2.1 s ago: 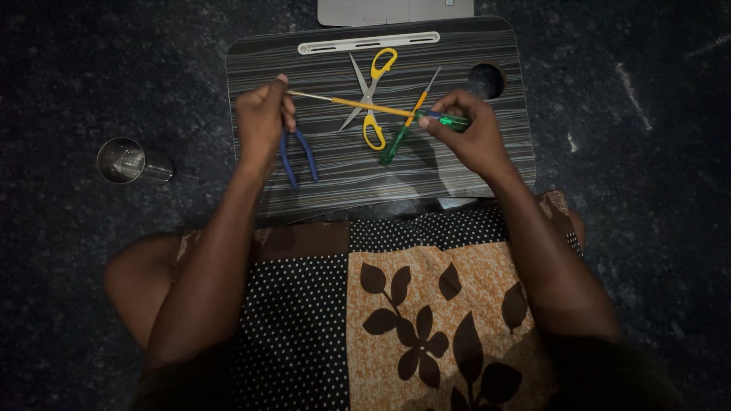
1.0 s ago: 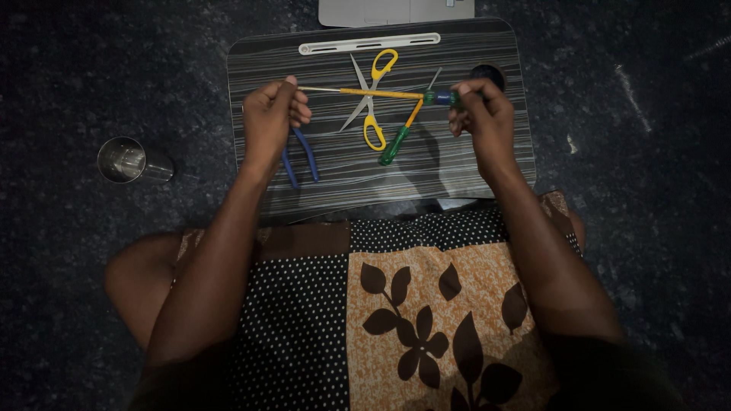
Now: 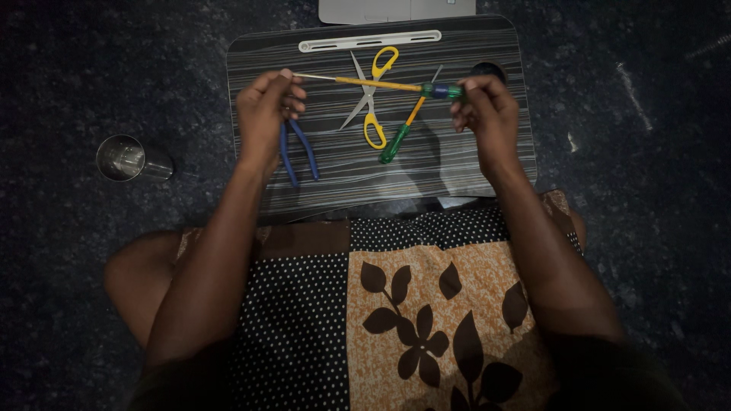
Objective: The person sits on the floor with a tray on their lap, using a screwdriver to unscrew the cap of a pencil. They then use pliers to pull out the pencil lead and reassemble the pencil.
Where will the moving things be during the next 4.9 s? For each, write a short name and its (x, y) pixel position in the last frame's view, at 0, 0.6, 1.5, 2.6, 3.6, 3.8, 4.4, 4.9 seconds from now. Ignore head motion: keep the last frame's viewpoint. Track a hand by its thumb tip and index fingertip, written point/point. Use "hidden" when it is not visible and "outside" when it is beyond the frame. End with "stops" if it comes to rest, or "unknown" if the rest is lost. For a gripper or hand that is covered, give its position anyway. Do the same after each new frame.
left hand: (289, 74)/(301, 82) (287, 70)/(302, 78) (294, 73)/(303, 81) (299, 74)/(305, 85) (307, 86)/(311, 85) (310, 86)/(312, 85) (313, 87)/(316, 88) (316, 86)/(324, 92)
right hand: (471, 84)/(459, 88) (481, 78)/(469, 80) (482, 77)/(472, 92) (458, 88)/(456, 98) stops

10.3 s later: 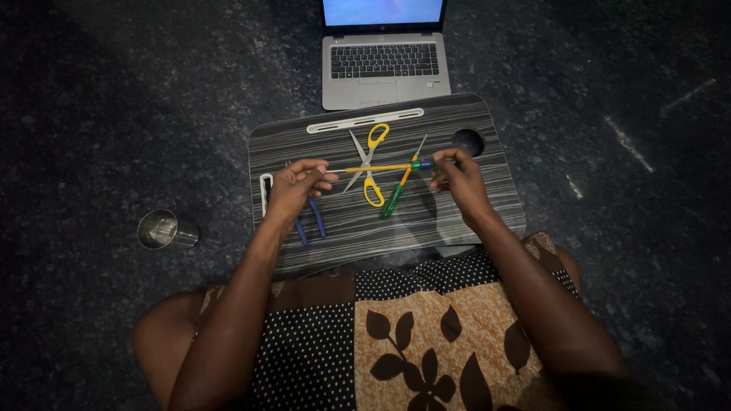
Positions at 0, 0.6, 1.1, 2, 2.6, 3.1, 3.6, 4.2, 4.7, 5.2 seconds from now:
long screwdriver with green and blue handle: (385, 168) (383, 168) (373, 163) (363, 169) stops
right hand: (439, 158)/(434, 159) (439, 158)/(432, 160) (430, 160)/(423, 163) (417, 172)/(414, 171) (406, 189)/(408, 182) stops

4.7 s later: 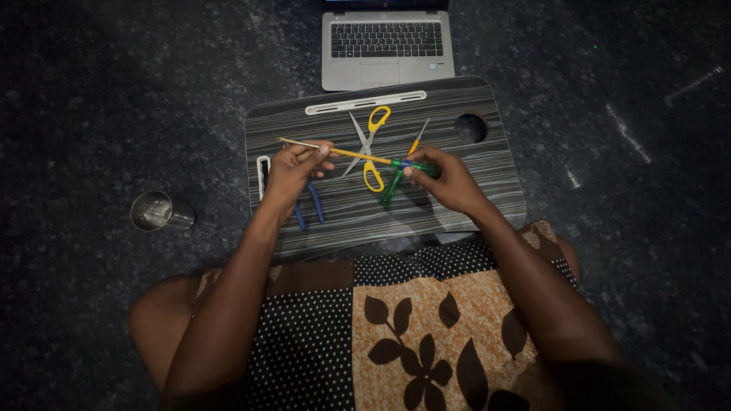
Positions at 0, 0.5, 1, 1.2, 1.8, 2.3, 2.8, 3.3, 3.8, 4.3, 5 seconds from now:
long screwdriver with green and blue handle: (360, 155) (359, 156) (359, 154) (359, 153) (358, 152) (357, 153) (356, 154) (356, 155) (339, 157) (380, 188) (370, 157)
left hand: (326, 149)/(332, 147) (325, 148)/(332, 145) (325, 148)/(331, 145) (325, 147)/(331, 145) (324, 145)/(330, 143) (323, 146)/(328, 144) (323, 147)/(329, 145) (321, 146)/(328, 145) (354, 166)/(362, 165) (376, 200)/(375, 201) (335, 162)/(336, 158)
right hand: (406, 174)/(407, 167) (404, 173)/(407, 167) (405, 172)/(408, 164) (405, 172)/(408, 164) (404, 171)/(407, 163) (403, 172)/(406, 165) (403, 173)/(404, 166) (402, 175)/(403, 167) (389, 189)/(386, 192) (412, 154)/(403, 159) (447, 130)/(440, 142)

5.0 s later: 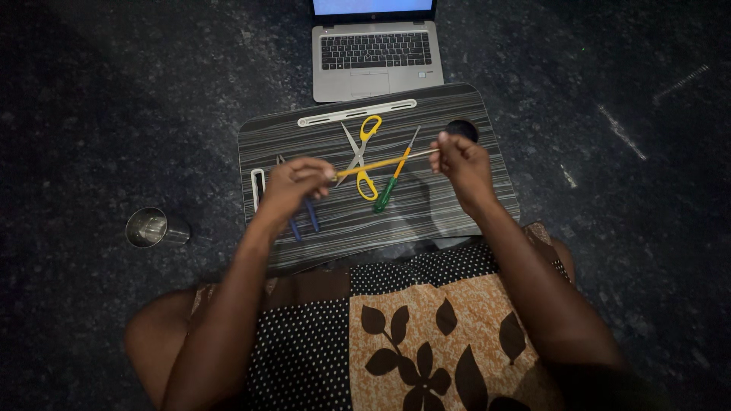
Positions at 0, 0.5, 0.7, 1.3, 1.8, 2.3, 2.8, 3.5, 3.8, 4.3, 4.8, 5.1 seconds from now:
long screwdriver with green and blue handle: (363, 168) (328, 164) (332, 167) (365, 205) (384, 176) (363, 160) (349, 165) (345, 158) (345, 160) (347, 166) stops
left hand: (329, 174)/(330, 170) (309, 153)/(315, 141) (331, 162)/(343, 159) (370, 211)/(368, 213) (340, 193)/(343, 191) (306, 153)/(312, 153) (323, 163)/(329, 159) (312, 155)/(320, 153) (311, 154)/(319, 154) (313, 156)/(322, 157) stops
right hand: (439, 139)/(432, 150) (389, 203)/(387, 204) (381, 220)/(381, 218) (411, 159)/(403, 169) (451, 134)/(443, 151) (422, 152)/(418, 160) (406, 168)/(407, 170) (417, 163)/(414, 154) (411, 169)/(408, 162) (403, 181)/(416, 176) stops

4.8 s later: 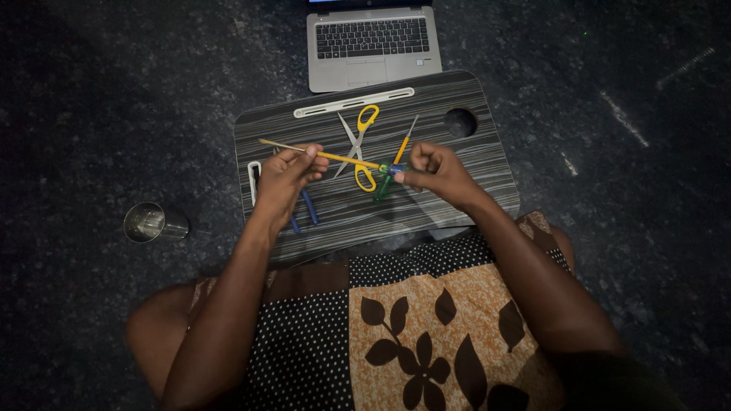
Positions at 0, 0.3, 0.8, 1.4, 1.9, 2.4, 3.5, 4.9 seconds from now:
long screwdriver with green and blue handle: (347, 160) (348, 159) (347, 158) (346, 155) (331, 161) (367, 194) (348, 147) (399, 154)
left hand: (313, 149)/(322, 151) (313, 150)/(323, 151) (312, 149)/(321, 150) (311, 148)/(320, 149) (340, 167)/(352, 161) (373, 205)/(364, 217) (299, 145)/(319, 136) (336, 176)/(343, 176)
right hand: (399, 178)/(418, 171) (399, 175)/(417, 167) (400, 171)/(413, 164) (401, 166)/(411, 160) (395, 170)/(391, 181) (409, 151)/(403, 153) (414, 151)/(413, 152) (458, 117)/(451, 136)

